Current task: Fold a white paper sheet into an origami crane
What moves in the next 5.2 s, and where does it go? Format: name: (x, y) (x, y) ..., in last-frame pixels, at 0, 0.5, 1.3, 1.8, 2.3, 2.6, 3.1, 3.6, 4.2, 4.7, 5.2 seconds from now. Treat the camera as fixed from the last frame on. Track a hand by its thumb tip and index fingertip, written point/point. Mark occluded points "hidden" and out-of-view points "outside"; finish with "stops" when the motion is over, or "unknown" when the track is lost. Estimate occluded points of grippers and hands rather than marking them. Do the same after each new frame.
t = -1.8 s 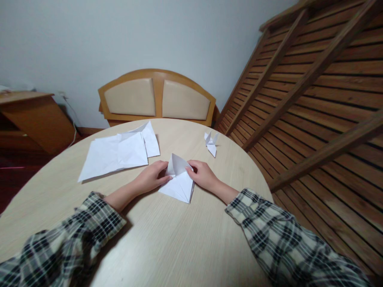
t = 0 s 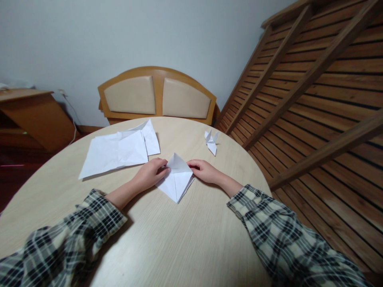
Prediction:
left hand: (169, 169)/(164, 173) (169, 169)/(164, 172) (169, 168)/(161, 173) (169, 167)/(162, 172) (170, 167)/(162, 172) (170, 168)/(161, 172) (168, 168)/(169, 165) (168, 170)/(170, 149) (168, 170)/(170, 150) (168, 171)/(171, 151) (168, 170)/(168, 161)
right hand: (189, 170)/(180, 170) (188, 171)/(180, 171) (182, 169)/(178, 169) (180, 171)/(178, 169) (179, 170)/(183, 172) (180, 169)/(183, 171) (177, 177)/(181, 170) (178, 175)/(178, 160) (182, 171)/(180, 161) (185, 170)/(180, 161) (185, 170)/(181, 169)

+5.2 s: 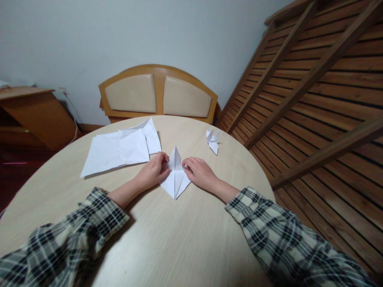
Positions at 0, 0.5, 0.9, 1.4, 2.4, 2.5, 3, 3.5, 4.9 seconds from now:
white paper being folded: (175, 175) (175, 174) (175, 176) (175, 177) (176, 178) (176, 178) (176, 177) (176, 176) (184, 163)
left hand: (169, 169)/(170, 159) (170, 169)/(172, 164) (171, 169)/(173, 167) (171, 169)/(174, 165) (170, 169)/(175, 162) (169, 170)/(175, 162) (171, 165)/(174, 163) (170, 165)/(174, 163) (185, 178)/(180, 160)
right hand: (186, 169)/(182, 168) (185, 169)/(181, 165) (182, 172)/(181, 167) (178, 178)/(177, 168) (178, 163)/(175, 160) (178, 164)/(175, 160) (182, 160)/(178, 160) (181, 159)/(181, 160) (186, 152)/(191, 159)

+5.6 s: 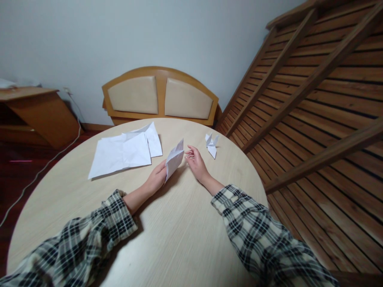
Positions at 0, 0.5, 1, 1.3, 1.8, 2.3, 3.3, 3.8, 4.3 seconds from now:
white paper being folded: (174, 161) (178, 165) (177, 167) (178, 169) (177, 171) (176, 171) (178, 172) (178, 173) (176, 169)
left hand: (173, 165)/(178, 161) (179, 169)/(183, 164) (167, 155)/(181, 164) (171, 166)/(173, 163) (172, 166)/(169, 168) (168, 165)/(169, 165) (179, 180)/(178, 171) (179, 179)/(177, 170) (175, 176)/(175, 167)
right hand: (185, 156)/(187, 146) (182, 158)/(181, 160) (181, 161)/(179, 163) (180, 163)/(179, 164) (178, 166)/(178, 168) (179, 163)/(183, 169) (180, 165)/(178, 160) (184, 164)/(180, 163) (189, 166)/(181, 168)

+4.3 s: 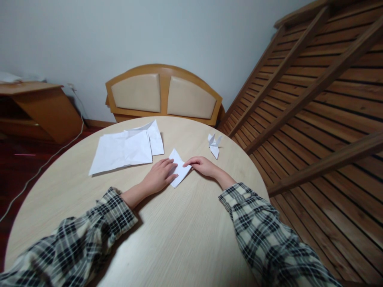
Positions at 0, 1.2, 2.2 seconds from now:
left hand: (177, 175)/(177, 166) (176, 180)/(179, 168) (173, 185)/(179, 165)
right hand: (191, 166)/(183, 167) (185, 167)/(183, 167) (183, 167)/(184, 168)

